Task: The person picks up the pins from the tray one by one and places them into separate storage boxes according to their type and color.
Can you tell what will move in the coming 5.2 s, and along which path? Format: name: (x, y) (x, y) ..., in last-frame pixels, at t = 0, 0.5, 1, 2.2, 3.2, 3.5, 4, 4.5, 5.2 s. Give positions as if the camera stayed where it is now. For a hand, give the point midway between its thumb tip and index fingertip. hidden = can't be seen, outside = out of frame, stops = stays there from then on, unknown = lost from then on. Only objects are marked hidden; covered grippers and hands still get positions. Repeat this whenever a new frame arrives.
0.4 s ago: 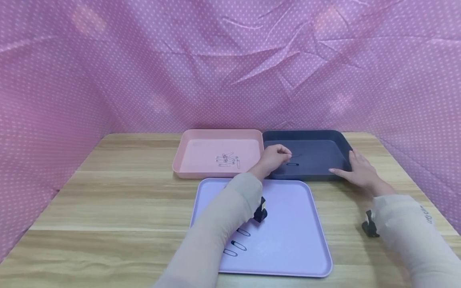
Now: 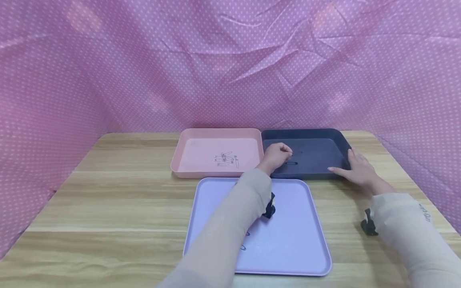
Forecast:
black safety pin: (296, 154) (294, 157) (292, 161) stops
left hand: (288, 153) (285, 156) (282, 159) (285, 156) (252, 178) (247, 188) (242, 202) (239, 207) (237, 210)

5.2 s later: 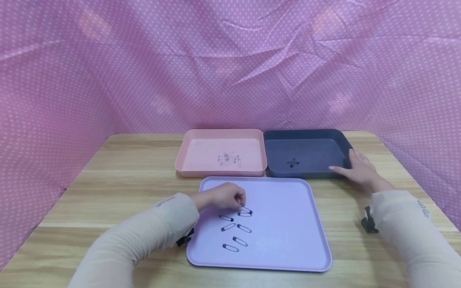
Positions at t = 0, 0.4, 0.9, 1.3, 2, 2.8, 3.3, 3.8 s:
black safety pin: (246, 210) (245, 211) (251, 196) (265, 178) (283, 156) (292, 151) (290, 151) (288, 156)
left hand: (239, 208) (238, 208) (243, 194) (257, 177) (273, 156) (284, 152) (281, 152) (278, 156)

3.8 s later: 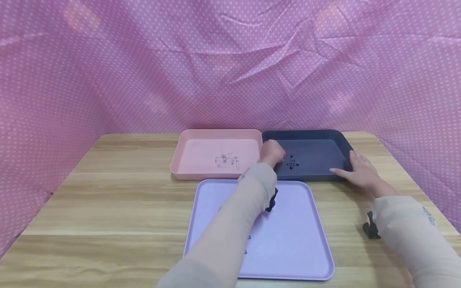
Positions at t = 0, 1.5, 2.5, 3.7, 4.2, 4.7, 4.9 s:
left hand: (277, 157) (281, 157) (260, 184) (242, 217) (239, 219) stops

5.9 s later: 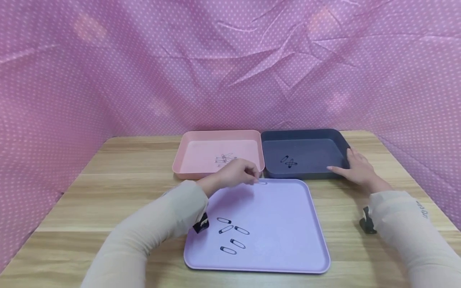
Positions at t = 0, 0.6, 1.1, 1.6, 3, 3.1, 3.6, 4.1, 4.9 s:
black safety pin: (261, 182) (277, 164) (286, 159) (293, 156) (294, 158) stops
left hand: (254, 182) (270, 164) (278, 158) (287, 156) (289, 157) (289, 156) (289, 154) (283, 153) (260, 168)

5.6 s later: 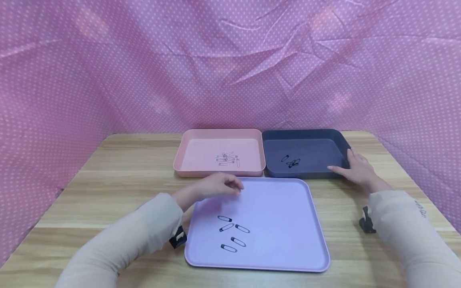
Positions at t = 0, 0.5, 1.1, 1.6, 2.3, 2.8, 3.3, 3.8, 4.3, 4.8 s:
black safety pin: (225, 218) (225, 218) (225, 218) (225, 220) (230, 205) (248, 181) (268, 162) (283, 154) (293, 155) (295, 153)
left hand: (238, 191) (228, 207) (221, 215) (218, 219) (223, 202) (241, 179) (260, 162) (274, 154) (285, 154) (287, 153)

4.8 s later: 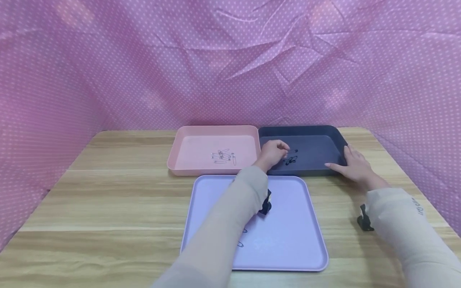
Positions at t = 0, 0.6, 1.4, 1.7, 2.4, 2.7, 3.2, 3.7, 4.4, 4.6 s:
left hand: (284, 151) (282, 153) (283, 151) (281, 149) (262, 155) (254, 163) (241, 181) (229, 203) (223, 219) (221, 226)

